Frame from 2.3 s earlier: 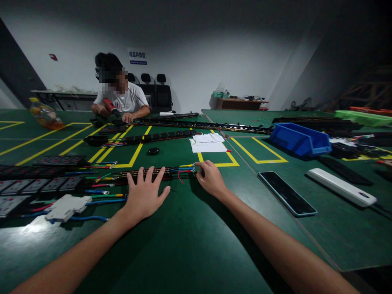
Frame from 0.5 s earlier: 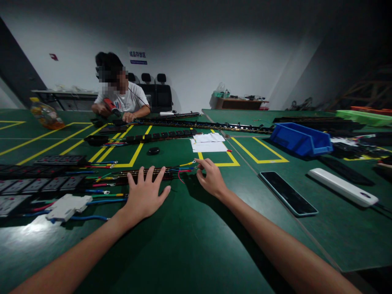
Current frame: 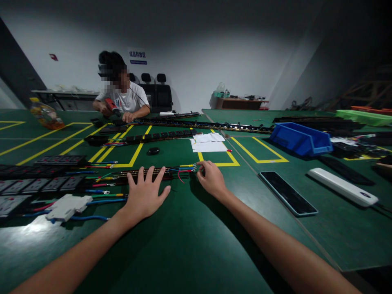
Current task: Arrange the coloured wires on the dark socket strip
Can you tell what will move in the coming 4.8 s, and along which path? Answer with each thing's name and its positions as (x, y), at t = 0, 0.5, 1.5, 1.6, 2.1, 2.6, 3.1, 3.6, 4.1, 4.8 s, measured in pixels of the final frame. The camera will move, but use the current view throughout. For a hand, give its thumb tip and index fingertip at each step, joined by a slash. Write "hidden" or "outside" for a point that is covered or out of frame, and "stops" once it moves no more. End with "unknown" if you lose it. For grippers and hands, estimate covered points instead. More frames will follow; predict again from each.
right hand: (200, 171)/(196, 165) (197, 166)/(193, 166) (198, 166)/(198, 170) (199, 165)/(198, 168) (201, 163)/(196, 166) (200, 163)/(195, 165) (204, 162)/(200, 163) stops

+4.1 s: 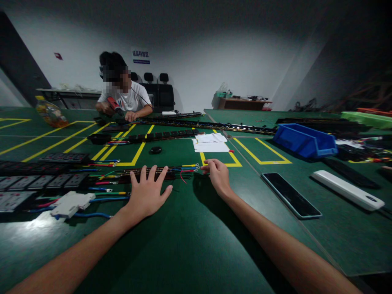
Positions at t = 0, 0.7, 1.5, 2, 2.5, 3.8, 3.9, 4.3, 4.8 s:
right hand: (208, 161)/(203, 163) (205, 161)/(201, 161) (205, 165)/(202, 159) (204, 167)/(201, 158) (204, 166)/(203, 160) (204, 163)/(202, 160) (204, 161)/(202, 158) (205, 160)/(202, 155) (207, 160)/(205, 159)

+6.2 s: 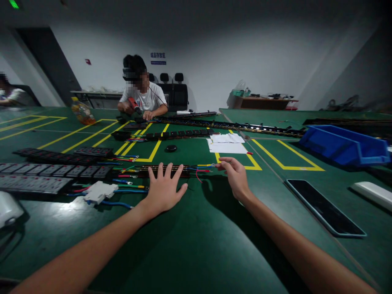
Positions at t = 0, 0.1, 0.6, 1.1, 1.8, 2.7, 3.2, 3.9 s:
right hand: (221, 161)/(218, 160) (221, 161)/(218, 161) (217, 164)/(214, 174) (220, 162)/(214, 167) (222, 162)/(215, 161) (221, 163)/(217, 160) (217, 165)/(213, 165) (217, 165)/(215, 160)

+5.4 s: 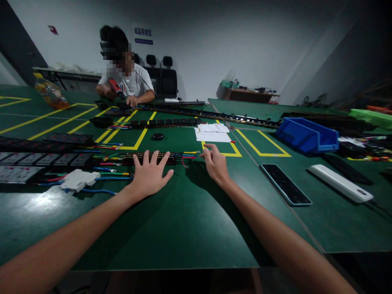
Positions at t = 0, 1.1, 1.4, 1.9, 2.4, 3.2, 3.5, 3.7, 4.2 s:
right hand: (205, 149)/(202, 146) (208, 147)/(204, 145) (208, 150)/(201, 155) (201, 152)/(199, 156) (200, 154)/(198, 160) (201, 151)/(198, 156) (202, 151)/(198, 152) (204, 152)/(200, 152) (200, 155)/(197, 155)

